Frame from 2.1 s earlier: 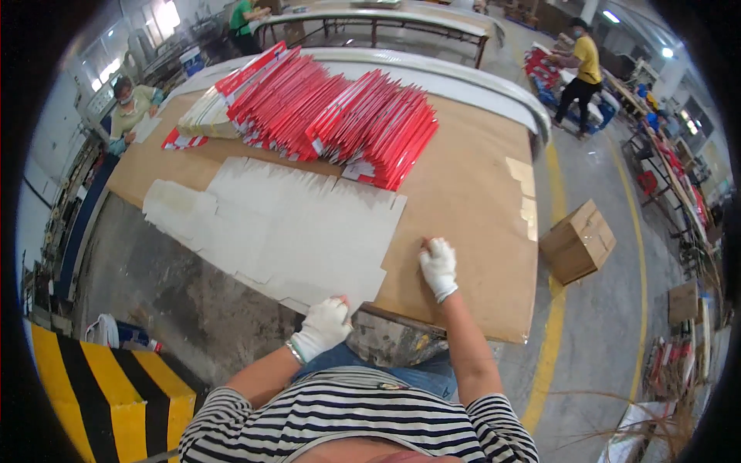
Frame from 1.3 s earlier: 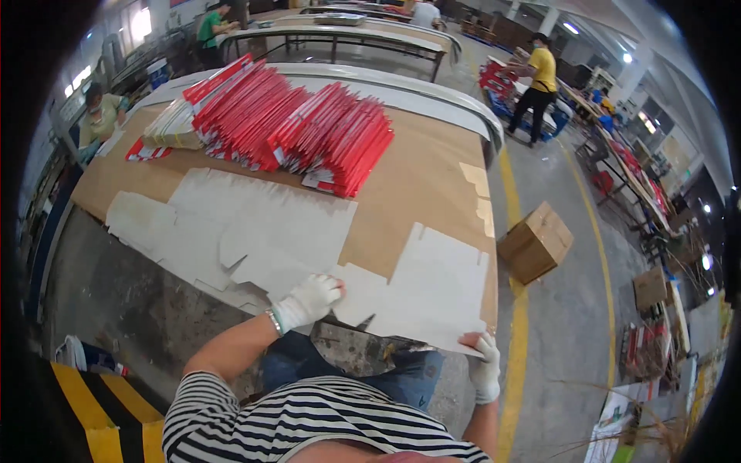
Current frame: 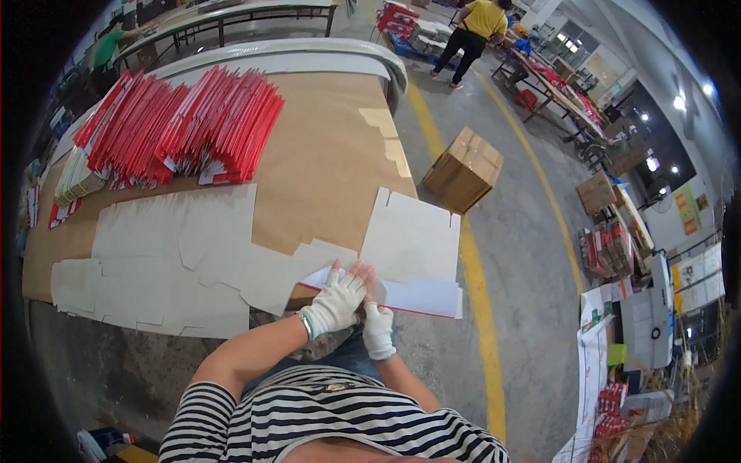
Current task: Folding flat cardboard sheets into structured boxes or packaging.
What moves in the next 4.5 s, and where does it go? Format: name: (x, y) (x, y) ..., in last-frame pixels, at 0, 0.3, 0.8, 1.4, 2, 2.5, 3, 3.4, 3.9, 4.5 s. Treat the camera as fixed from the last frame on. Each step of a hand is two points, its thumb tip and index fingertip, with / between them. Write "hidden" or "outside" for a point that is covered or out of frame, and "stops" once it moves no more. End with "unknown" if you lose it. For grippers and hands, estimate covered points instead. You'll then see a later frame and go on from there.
red and white printed carton blank: (388, 260) (391, 261) (368, 231) (371, 229) (378, 236) (373, 237) (380, 232) stops
left hand: (359, 312)/(371, 276) (367, 318)/(373, 271) (281, 297)/(286, 287) (320, 284)/(306, 243) (270, 283)/(278, 254) (277, 247)/(243, 230) (310, 275)/(320, 243) (321, 278)/(330, 248) (322, 280)/(329, 252) (325, 280)/(321, 246)
right hand: (370, 298)/(363, 302) (408, 277)/(415, 258) (420, 270)/(412, 250) (371, 291)/(361, 262) (367, 292)/(362, 266) (367, 292)/(363, 266) (377, 280)/(359, 259) (373, 289)/(355, 268) (370, 293)/(354, 273) unknown

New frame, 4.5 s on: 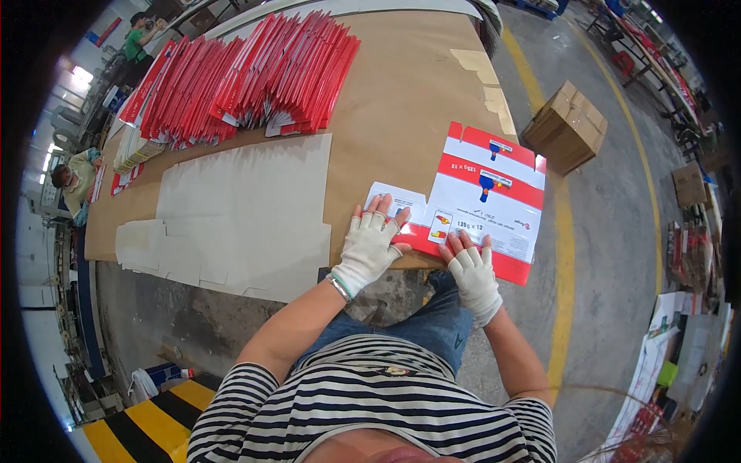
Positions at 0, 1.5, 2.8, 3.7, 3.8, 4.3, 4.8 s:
red and white printed carton blank: (477, 204) (475, 209) (477, 203) (406, 164) (408, 160) (395, 167) (401, 168)
left hand: (407, 248)/(406, 210) (405, 249)/(399, 210) (427, 196)/(415, 174) (402, 232)/(413, 218) (402, 233)/(414, 219) (403, 239)/(407, 219) (403, 232)/(410, 228)

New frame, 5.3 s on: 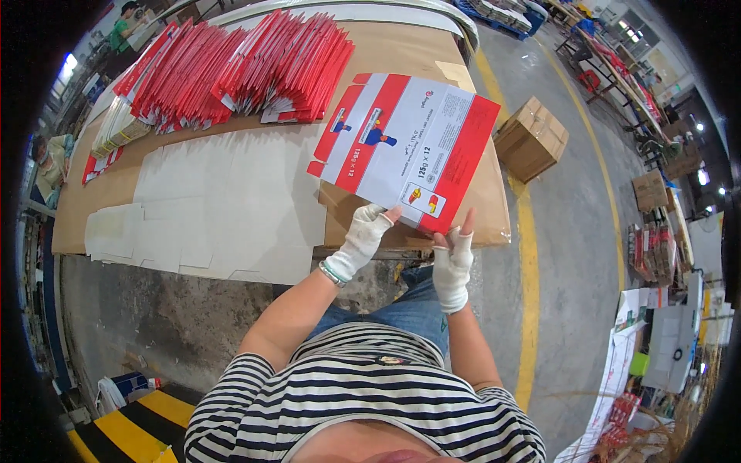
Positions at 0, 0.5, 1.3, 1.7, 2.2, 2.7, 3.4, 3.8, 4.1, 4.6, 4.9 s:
red and white printed carton blank: (408, 153) (414, 139) (413, 123) (410, 111) (405, 95) (402, 119) (433, 191) (431, 193) stops
left hand: (399, 209)/(404, 209) (405, 185)/(411, 195) (421, 160)/(428, 151) (425, 175)/(425, 155) (411, 169)/(410, 155) (385, 136)/(388, 147) (386, 227)/(382, 186) (385, 255)/(377, 205) (377, 262)/(374, 207) (371, 259)/(371, 207) (371, 249)/(370, 203)
right hand: (434, 241)/(460, 208) (455, 210)/(461, 182) (469, 183)/(477, 162) (461, 185)/(468, 167) (447, 193)/(453, 176) (430, 207)/(429, 181) (439, 241)/(422, 218) (436, 250)/(419, 226) (432, 255)/(418, 230) stops

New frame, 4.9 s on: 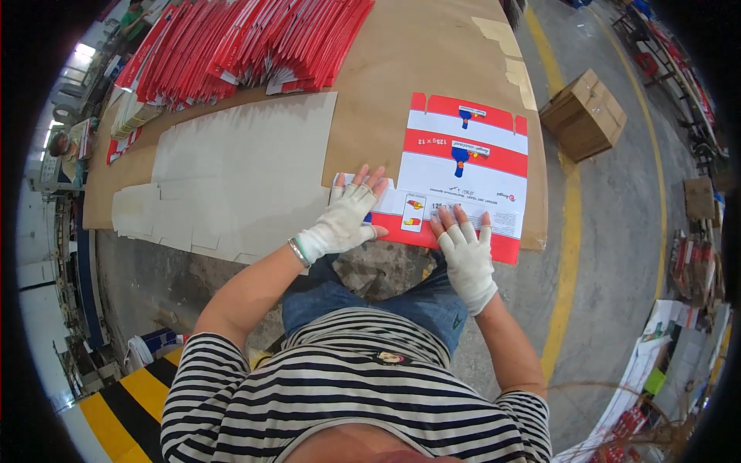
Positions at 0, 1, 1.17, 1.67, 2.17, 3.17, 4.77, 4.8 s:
red and white printed carton blank: (456, 179) (446, 74) (405, 42) (281, 67) (302, 101) (326, 138) (322, 138) (318, 131)
left hand: (383, 233)/(385, 182) (418, 215)/(358, 104) (413, 201)/(314, 103) (402, 207)/(293, 136) (403, 203)/(358, 177) (384, 220)/(355, 178) (401, 197)/(419, 183) (405, 196)/(420, 174)
right hand: (448, 247)/(436, 219) (513, 139)/(505, 101) (502, 119)/(490, 76) (491, 127)/(467, 55) (414, 203)/(407, 160) (428, 228)/(408, 205) (450, 192)/(467, 149) (453, 191)/(467, 146)

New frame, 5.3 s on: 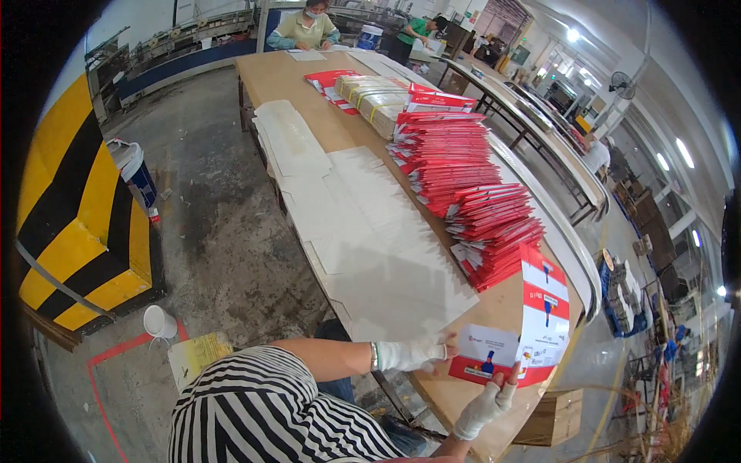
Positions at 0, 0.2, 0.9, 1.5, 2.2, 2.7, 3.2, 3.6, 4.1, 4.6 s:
red and white printed carton blank: (533, 326) (504, 324) (496, 351) (489, 349) (513, 373) (525, 318) (509, 284) stops
red and white printed carton blank: hidden hidden hidden hidden (395, 289) (395, 289) (397, 286) (396, 286) (454, 375) (468, 391)
left hand: (460, 351)/(463, 332) (453, 347)/(459, 346) (442, 367)/(447, 376) (444, 405)/(470, 386) (477, 259)/(472, 280) (484, 255)/(494, 276) (394, 299)/(391, 279) (346, 318)/(362, 286) (404, 339)/(410, 336) (421, 398)/(433, 394)
right hand: (497, 377)/(517, 363) (468, 371)/(494, 352) (455, 385)/(469, 377) (468, 403)/(476, 397) (504, 434)/(513, 426) (521, 359)/(527, 353) (391, 365)/(394, 335) (415, 357)/(410, 340) (480, 451)/(484, 441) (468, 452)/(496, 448)

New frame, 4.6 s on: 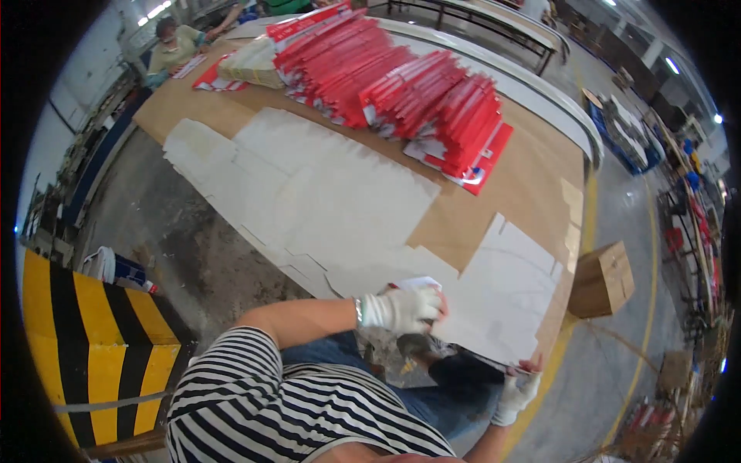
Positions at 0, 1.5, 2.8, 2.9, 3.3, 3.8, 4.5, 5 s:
red and white printed carton blank: (480, 299) (495, 292) (511, 307) stops
left hand: (429, 328)/(440, 318) (399, 303)/(412, 297) (423, 266)/(391, 227) (426, 265)/(412, 236) (430, 312)/(462, 293) (437, 316)/(467, 294) stops
right hand: (510, 367)/(539, 354) (526, 353)/(533, 330) (466, 351)/(476, 326) (467, 350)/(476, 326) (485, 344)/(484, 317) (474, 348)/(476, 324) stops

